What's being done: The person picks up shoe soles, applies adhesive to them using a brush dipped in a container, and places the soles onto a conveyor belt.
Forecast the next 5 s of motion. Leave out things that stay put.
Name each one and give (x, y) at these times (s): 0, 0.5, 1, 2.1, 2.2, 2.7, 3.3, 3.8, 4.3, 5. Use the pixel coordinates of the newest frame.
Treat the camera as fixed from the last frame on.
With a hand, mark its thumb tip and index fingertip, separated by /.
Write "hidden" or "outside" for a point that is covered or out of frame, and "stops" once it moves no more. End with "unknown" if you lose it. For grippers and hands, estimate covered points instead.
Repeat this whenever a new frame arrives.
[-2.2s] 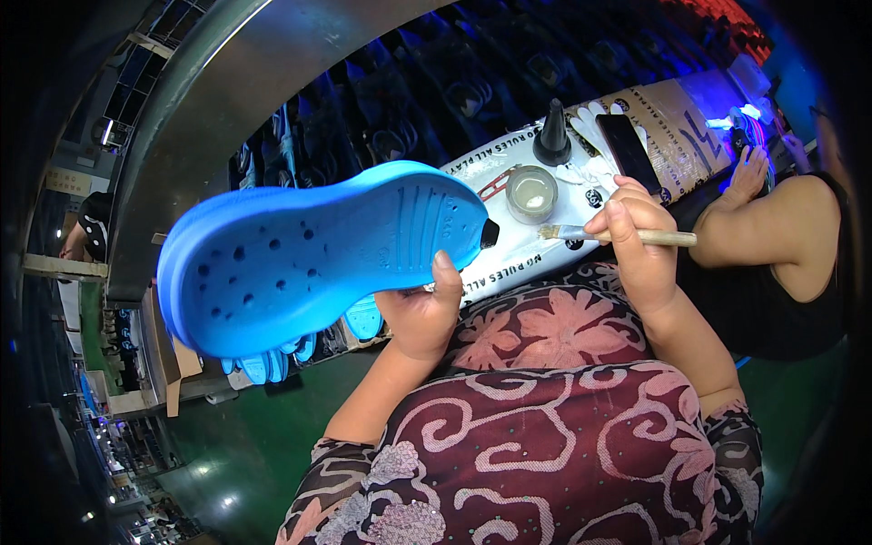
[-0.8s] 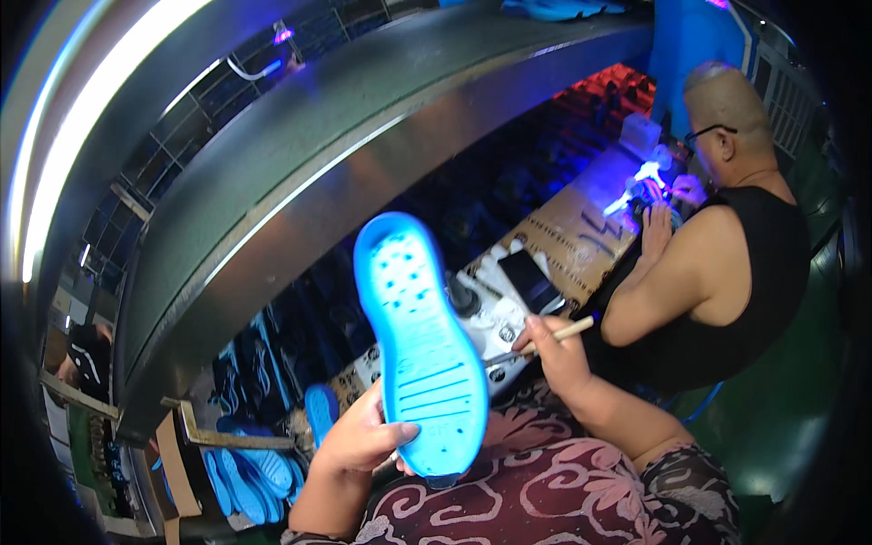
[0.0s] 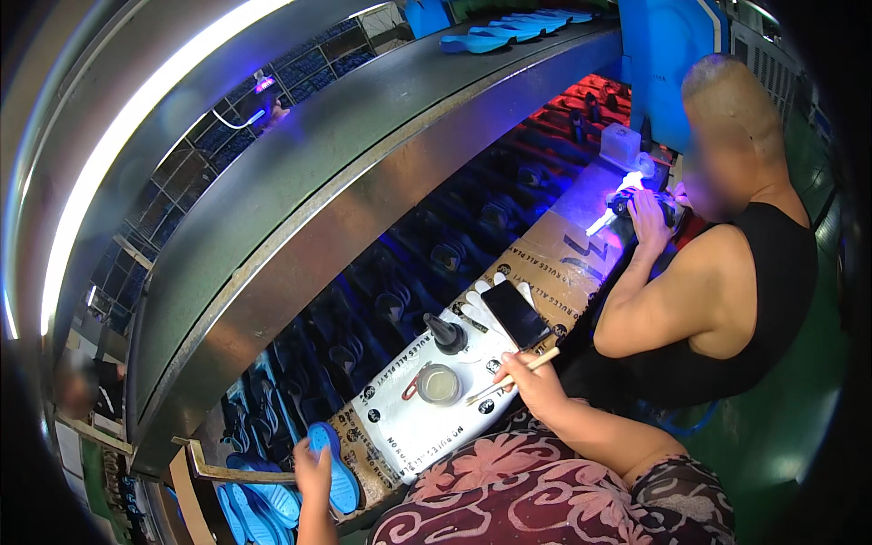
wooden-handled glue brush: (514, 376) (484, 387) (438, 415) (427, 441) (424, 445) (424, 450) (436, 445) (493, 406) (536, 381) (460, 397)
blue shoe sole: (334, 466) (329, 455) (327, 409) (323, 409) (320, 408) (310, 416) (313, 420) (382, 386) (411, 71) hidden
left hand: (330, 451)/(314, 443) (329, 484)/(334, 483) (368, 451)/(348, 435) (382, 454)/(356, 439) (381, 452)/(354, 438) (379, 450)/(356, 440) (376, 449)/(357, 435) (378, 448)/(383, 394) (436, 218)/(465, 219) (296, 506)/(297, 516)
right hand: (504, 358)/(495, 379) (472, 372)/(469, 393) (417, 403)/(426, 422) (403, 436)/(419, 440) (404, 443)/(419, 445) (405, 448)/(419, 448) (413, 441)/(425, 441) (468, 398)/(483, 407) (514, 368)/(516, 383) (447, 383)/(457, 399)

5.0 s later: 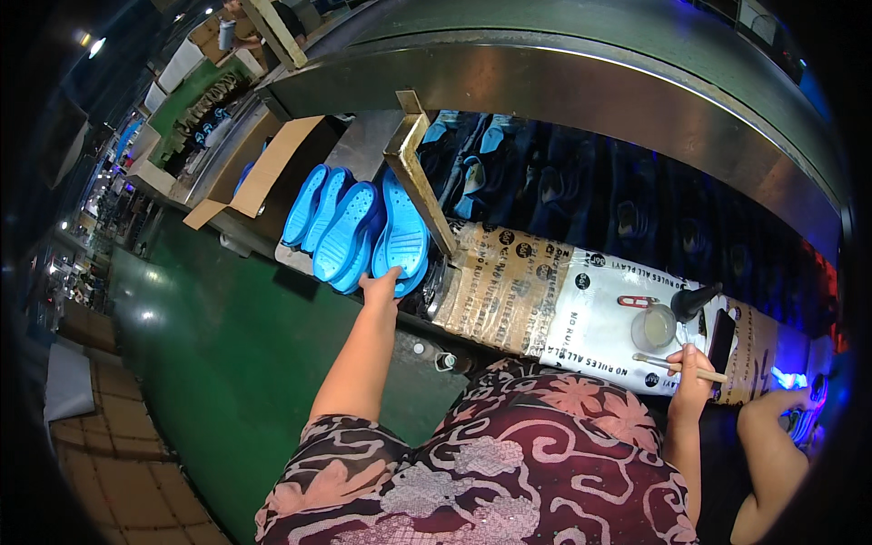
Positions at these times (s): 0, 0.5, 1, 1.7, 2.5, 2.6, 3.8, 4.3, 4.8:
wooden-handled glue brush: (680, 367) (679, 379) (691, 390) (683, 341) (676, 376) (673, 377) (653, 376) (654, 381) (658, 383)
blue shoe sole: (402, 229) (410, 311) (556, 294) (565, 293) (613, 256) (615, 256) (607, 264) (598, 269) (607, 311)
left hand: (397, 265)/(377, 269) (387, 364)/(386, 344) (497, 336)/(487, 310) (516, 301)/(522, 291) (595, 326)/(592, 283) (597, 328)/(594, 285) (600, 338)/(603, 321) (603, 334)/(612, 309) (617, 338)/(633, 321)
right hand: (690, 348)/(673, 363) (690, 358)/(672, 373) (701, 365)/(680, 374) (684, 325)/(679, 336) (674, 355)/(664, 366) (668, 358)/(660, 369) (638, 361)/(644, 367) (642, 360)/(646, 370) (648, 360)/(652, 369)

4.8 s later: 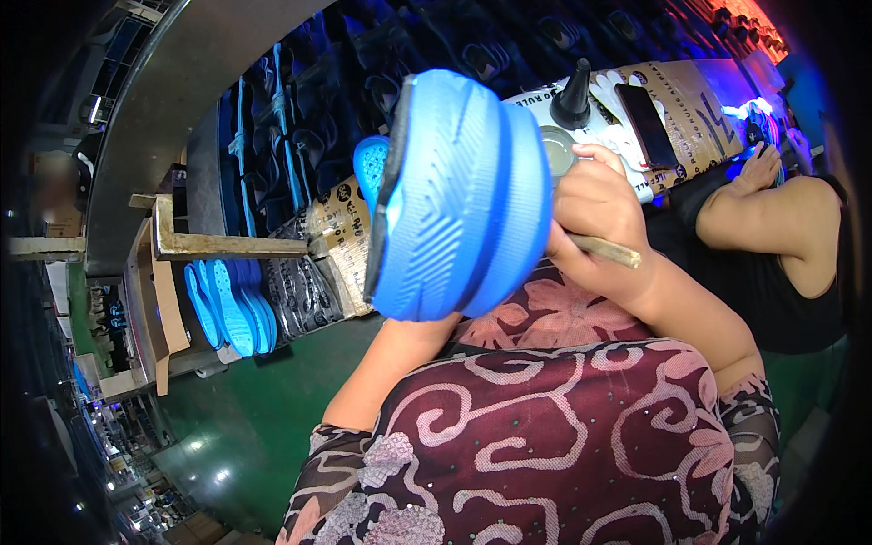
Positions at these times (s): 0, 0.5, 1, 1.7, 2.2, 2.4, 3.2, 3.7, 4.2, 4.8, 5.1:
wooden-handled glue brush: (572, 240) (652, 213) (678, 205) (605, 192) (608, 199) (601, 201) (620, 203) (629, 205) (584, 231) (588, 223) (573, 241)
blue shoe sole: (456, 198) (523, 133) hidden hidden hidden hidden hidden hidden hidden hidden hidden
blue shoe sole: (233, 309) (233, 309) (233, 309) (242, 307) (279, 333) (324, 339) (320, 247) (376, 156) (401, 127) (395, 136) (400, 135)
left hand: (479, 224)/(475, 196) (573, 261)/(547, 137) unknown
right hand: (536, 223)/(552, 229) (632, 188)/(633, 211) (669, 179)/(658, 197) (584, 177)/(581, 195) (599, 174)/(596, 197) (586, 175)/(582, 199) (609, 176)/(604, 200) (606, 173)/(595, 206) (551, 215)/(560, 227) (553, 209)/(566, 218) (539, 234)/(553, 235)

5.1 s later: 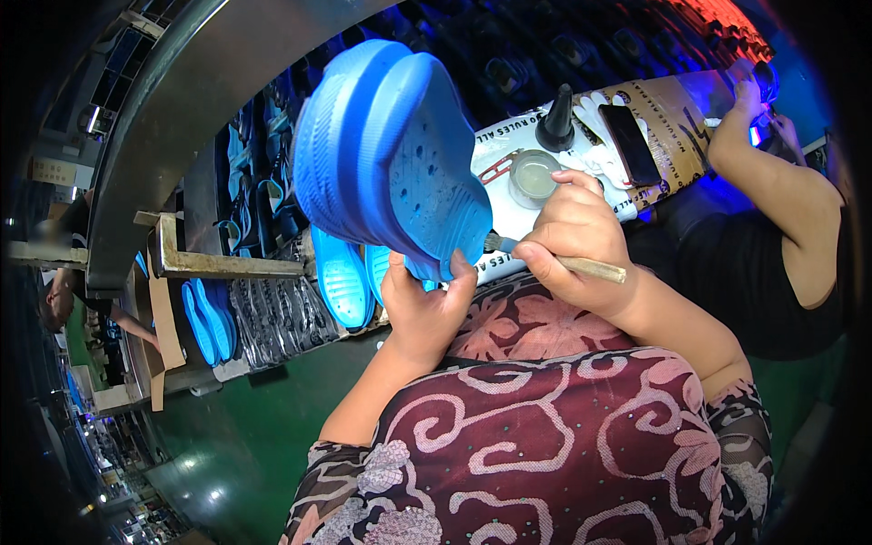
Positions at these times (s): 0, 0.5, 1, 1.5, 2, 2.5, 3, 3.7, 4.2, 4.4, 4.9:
wooden-handled glue brush: (553, 258) (557, 261) (573, 262) (630, 234) (659, 220) (621, 226) (634, 189) (581, 170) (594, 204) (571, 244) (571, 233)
blue shoe sole: (392, 163) (380, 167) (466, 190) (570, 94) hidden hidden hidden hidden hidden hidden hidden
blue shoe sole: (379, 272) (379, 272) (379, 272) (379, 272) (379, 272) (379, 272) (379, 272) (411, 238) (365, 174) (377, 167) (375, 169)
left hand: (462, 253)/(428, 227) (458, 254)/(426, 236) (466, 256)/(459, 230) (466, 274)/(448, 192) unknown
right hand: (521, 252)/(534, 252) (527, 254)/(539, 258) (532, 244)/(543, 249) (615, 208)/(613, 231) (652, 198)/(640, 217) (614, 204)/(604, 225) (627, 165)/(612, 178) (562, 156)/(567, 169) (581, 173)/(568, 201) (547, 229)/(551, 244) (543, 215)/(551, 238)

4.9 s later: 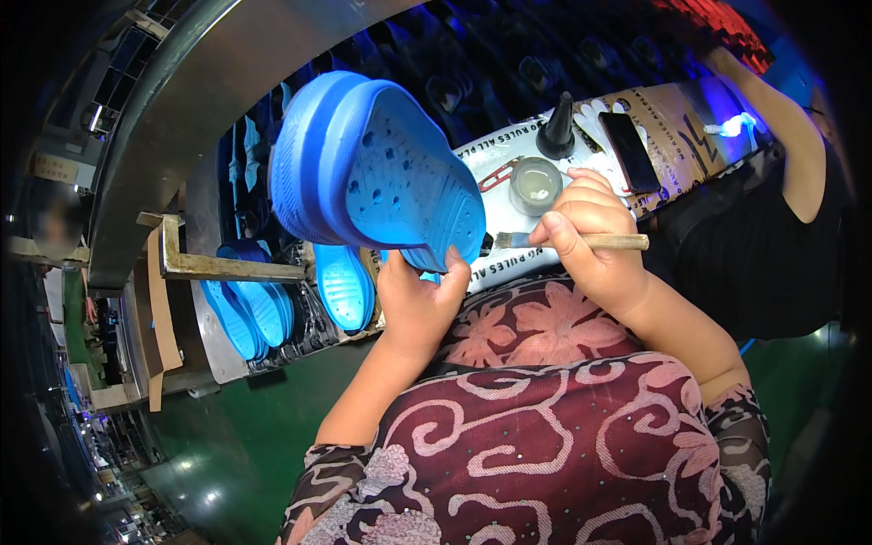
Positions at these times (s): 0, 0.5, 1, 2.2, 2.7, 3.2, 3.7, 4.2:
wooden-handled glue brush: (571, 240) (561, 245) (555, 256) (600, 223) (640, 217) (637, 215) (623, 204) (569, 180)
blue shoe sole: (379, 174) (382, 172) (376, 175) (339, 158) outside hidden hidden hidden
blue shoe sole: (343, 283) (343, 283) (343, 283) hidden hidden hidden (340, 262) (361, 259)
left hand: (454, 253)/(422, 219) (458, 253)/(429, 227) (459, 248)/(432, 224) (439, 240)/(398, 205) (701, 11)/outside (461, 115)/(447, 99) (326, 294)/(314, 287) (354, 293)/(353, 282)
right hand: (544, 222)/(551, 244) (533, 229)/(542, 240) (528, 243)/(534, 255) (582, 197)/(580, 221) (630, 195)/(621, 214) (628, 195)/(619, 213) (602, 187)/(590, 202) (555, 166)/(563, 178)

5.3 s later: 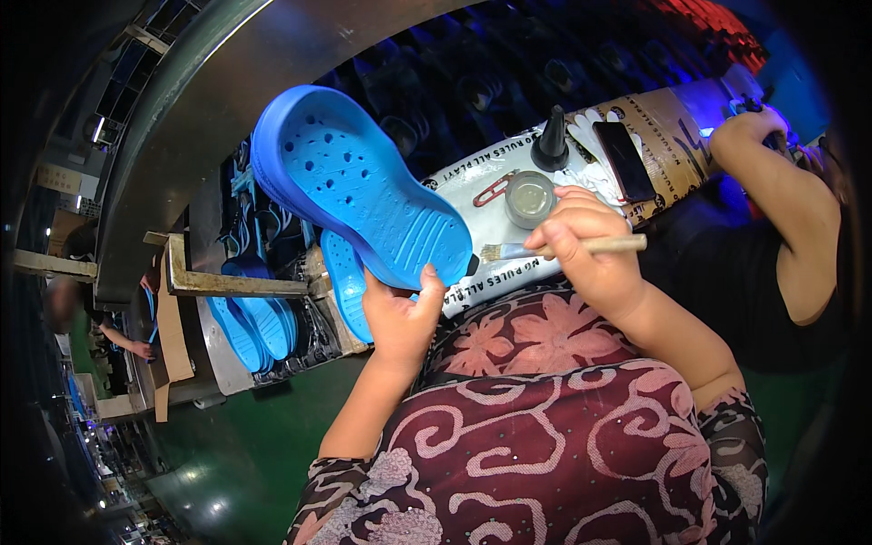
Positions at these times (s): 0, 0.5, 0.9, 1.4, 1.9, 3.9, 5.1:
wooden-handled glue brush: (563, 248) (554, 256) (554, 244) (550, 258) (553, 257) (603, 222) outside
blue shoe sole: (361, 191) (351, 201) (342, 202) (342, 215) (347, 220) hidden hidden
left hand: (431, 268)/(401, 239) (439, 278)/(409, 255) (434, 276)/(405, 253) (441, 273)/(419, 251) (449, 275)/(418, 239) (383, 283)/(361, 260) outside
right hand: (544, 227)/(538, 244) (527, 237)/(533, 254) (527, 225)/(532, 244) (526, 242)/(527, 259) (533, 235)/(533, 258) (596, 199)/(581, 219) unknown

